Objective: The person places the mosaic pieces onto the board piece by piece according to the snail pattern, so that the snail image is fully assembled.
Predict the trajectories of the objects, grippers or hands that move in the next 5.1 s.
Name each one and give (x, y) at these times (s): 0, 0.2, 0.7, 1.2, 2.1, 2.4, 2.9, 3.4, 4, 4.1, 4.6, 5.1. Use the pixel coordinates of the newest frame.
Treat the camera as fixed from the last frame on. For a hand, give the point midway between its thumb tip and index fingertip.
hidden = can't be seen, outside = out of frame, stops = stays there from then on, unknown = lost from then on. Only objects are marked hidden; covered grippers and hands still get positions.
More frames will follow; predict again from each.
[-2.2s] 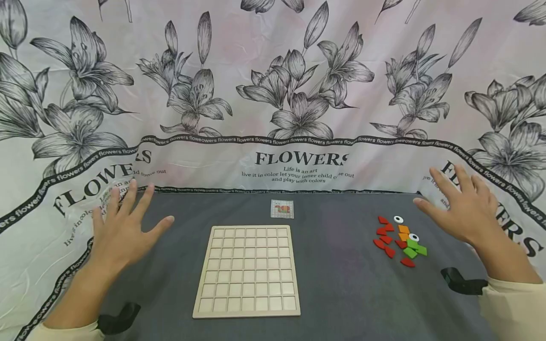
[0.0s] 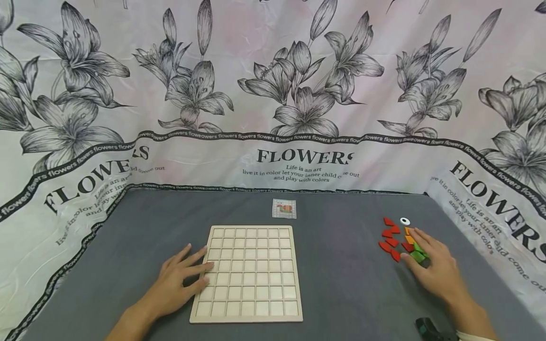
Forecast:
red quarter-circle mosaic piece: (395, 255) (395, 255) (395, 255) (395, 255) (395, 255) (390, 259) (380, 239) (345, 231) (299, 232) (292, 233) (279, 242) (275, 251)
right hand: (406, 238) (402, 246) (400, 254) (397, 255) (390, 258) (389, 258) (379, 240) (344, 232) (299, 232) (293, 233) (279, 241) (276, 251)

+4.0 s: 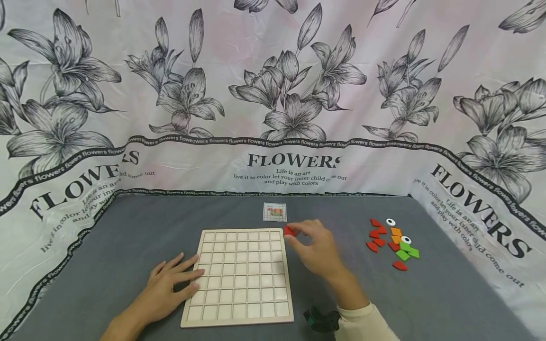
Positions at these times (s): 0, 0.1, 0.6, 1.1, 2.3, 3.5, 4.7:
red quarter-circle mosaic piece: (288, 231) (282, 233) (269, 242) (266, 252) (265, 257) stops
right hand: (289, 232) (284, 234) (270, 242) (267, 253) (287, 236) (396, 243) (397, 262)

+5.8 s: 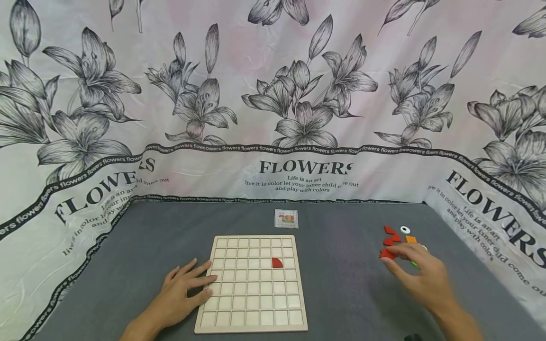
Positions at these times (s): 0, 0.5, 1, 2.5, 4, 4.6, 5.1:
red quarter-circle mosaic piece: (386, 254) (354, 251) (320, 256) (279, 274) stops
right hand: (386, 256) (352, 253) (319, 259) (285, 269) (346, 224) (407, 208) (418, 219)

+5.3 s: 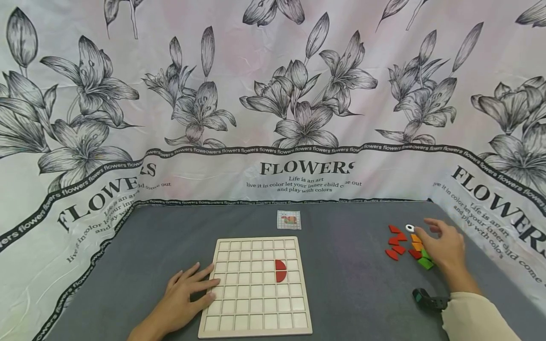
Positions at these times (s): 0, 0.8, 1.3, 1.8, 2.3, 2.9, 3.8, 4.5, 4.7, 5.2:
orange square mosaic piece: (416, 238) (417, 239) (416, 233) (411, 222) (394, 218) (359, 222) (291, 233) (269, 249) (267, 254) (268, 265)
right hand: (423, 223) (418, 239) (421, 234) (417, 223) (399, 220) (367, 224) (299, 234) (275, 248) (274, 253) (274, 261)

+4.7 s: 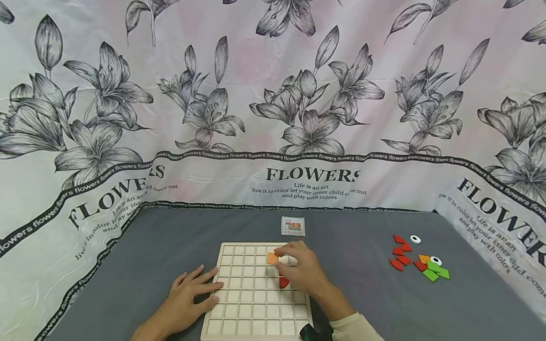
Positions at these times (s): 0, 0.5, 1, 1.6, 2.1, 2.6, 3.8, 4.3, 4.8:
orange square mosaic piece: (272, 259) (272, 269) stops
right hand: (278, 258) (278, 266) (278, 268) (285, 250) (365, 224) (427, 223) (422, 251) stops

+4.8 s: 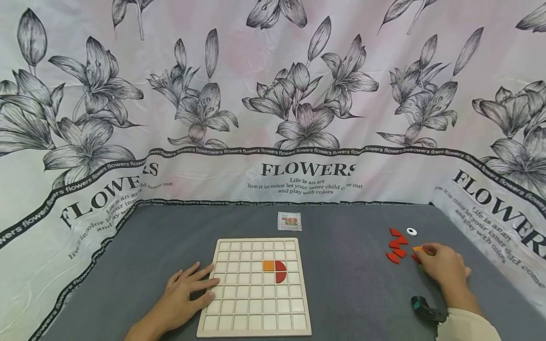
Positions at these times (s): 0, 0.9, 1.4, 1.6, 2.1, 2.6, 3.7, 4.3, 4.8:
orange square mosaic piece: (418, 249) (417, 238) (406, 220) (399, 218) (372, 219) (336, 224) (271, 256) (267, 273) (269, 276)
right hand: (421, 247) (419, 237) (407, 220) (401, 218) (375, 220) (338, 226) (273, 256) (271, 273) (271, 274)

